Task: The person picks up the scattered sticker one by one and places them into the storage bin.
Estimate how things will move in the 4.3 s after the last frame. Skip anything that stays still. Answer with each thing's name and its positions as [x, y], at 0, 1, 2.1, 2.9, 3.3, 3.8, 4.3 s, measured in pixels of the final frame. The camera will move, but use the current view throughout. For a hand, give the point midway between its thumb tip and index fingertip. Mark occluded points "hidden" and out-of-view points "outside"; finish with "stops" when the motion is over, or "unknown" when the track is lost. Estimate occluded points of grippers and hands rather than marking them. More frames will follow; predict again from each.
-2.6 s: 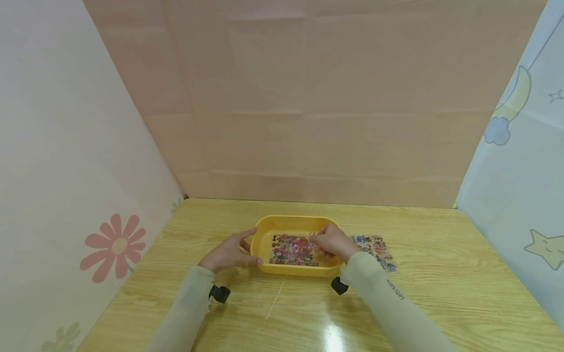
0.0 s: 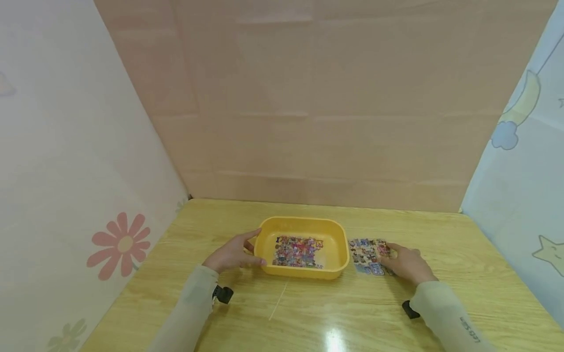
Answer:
clear sticker sheet: [369, 252] [369, 252] [373, 249] [375, 241] [370, 235] [355, 231] [338, 231]
right hand: [389, 252] [391, 254] [404, 251] [405, 243] [398, 237] [382, 233] [364, 234]

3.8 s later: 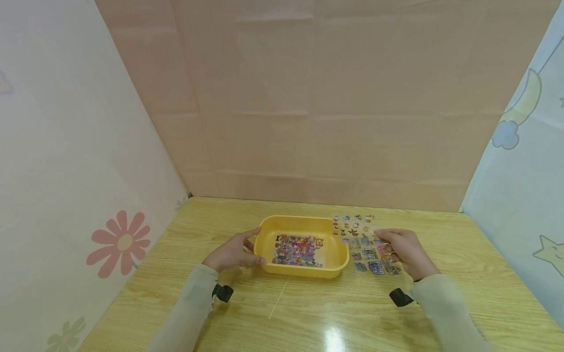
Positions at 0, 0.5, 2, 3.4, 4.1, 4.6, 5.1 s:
clear sticker sheet: [355, 231] [338, 230] [302, 242] [298, 250] stops
right hand: [382, 233] [364, 233] [323, 239] [321, 241] [377, 240] [389, 252] [388, 254]

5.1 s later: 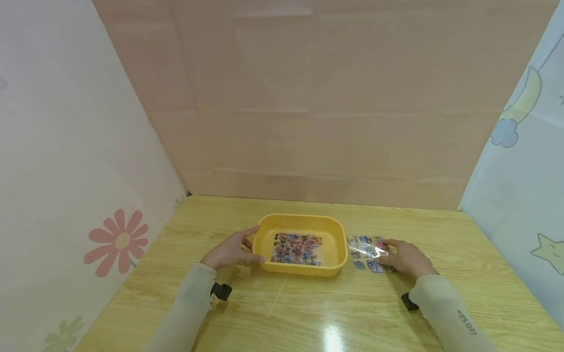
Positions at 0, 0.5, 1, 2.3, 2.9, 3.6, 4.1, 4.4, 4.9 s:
clear sticker sheet: [369, 250] [371, 250] [372, 250] [376, 239] [365, 232] [341, 228] [321, 231] [311, 234] [302, 239]
right hand: [386, 253] [390, 250] [402, 252] [405, 245] [392, 235] [367, 231] [347, 232] [336, 233] [324, 237]

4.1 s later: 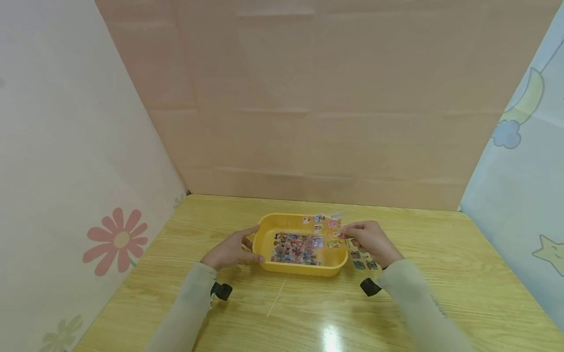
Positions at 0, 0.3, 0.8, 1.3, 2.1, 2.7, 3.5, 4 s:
clear sticker sheet: [322, 231] [312, 234] [302, 239] [299, 245] stops
right hand: [347, 232] [337, 233] [325, 237] [326, 240] [323, 249] [325, 247] [370, 236] [385, 248]

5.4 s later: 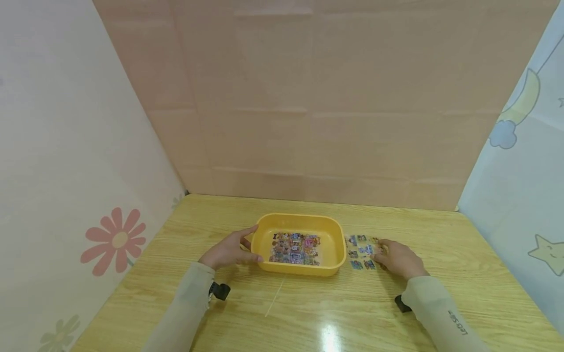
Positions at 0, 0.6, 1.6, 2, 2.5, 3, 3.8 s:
clear sticker sheet: [368, 252] [368, 249] [371, 238] [365, 229] [350, 226] [332, 230] [308, 233]
right hand: [383, 251] [395, 250] [402, 242] [394, 233] [378, 229] [360, 230] [332, 232]

